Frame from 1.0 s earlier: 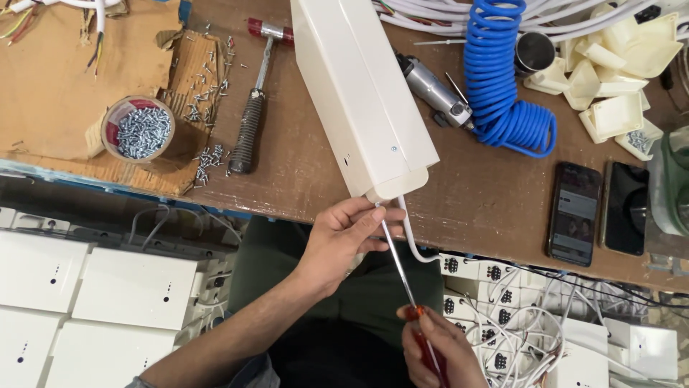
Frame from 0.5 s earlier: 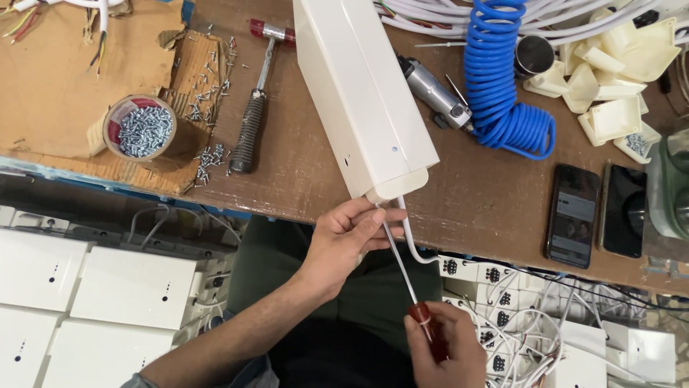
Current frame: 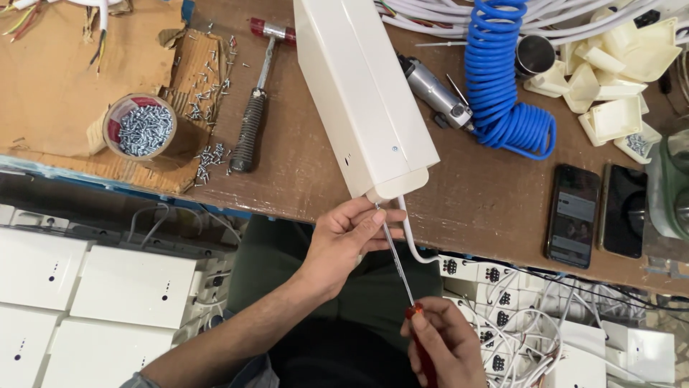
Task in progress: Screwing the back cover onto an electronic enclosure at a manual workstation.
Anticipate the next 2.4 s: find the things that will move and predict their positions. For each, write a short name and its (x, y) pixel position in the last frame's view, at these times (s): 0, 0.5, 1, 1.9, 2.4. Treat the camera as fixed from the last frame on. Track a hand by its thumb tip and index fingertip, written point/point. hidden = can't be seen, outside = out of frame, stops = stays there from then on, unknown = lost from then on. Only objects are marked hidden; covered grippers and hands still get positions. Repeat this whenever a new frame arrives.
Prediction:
right hand: (417, 315)/(413, 308) (417, 328)/(421, 307) (436, 313)/(420, 301) (554, 205)/(596, 189) (549, 207)/(611, 191)

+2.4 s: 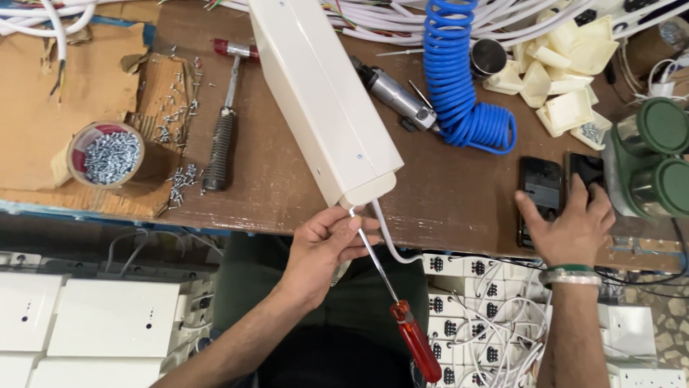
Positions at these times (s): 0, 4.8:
left hand: (352, 220)/(364, 210) (356, 159)/(313, 102)
right hand: (518, 200)/(572, 180) (557, 327)/(556, 320)

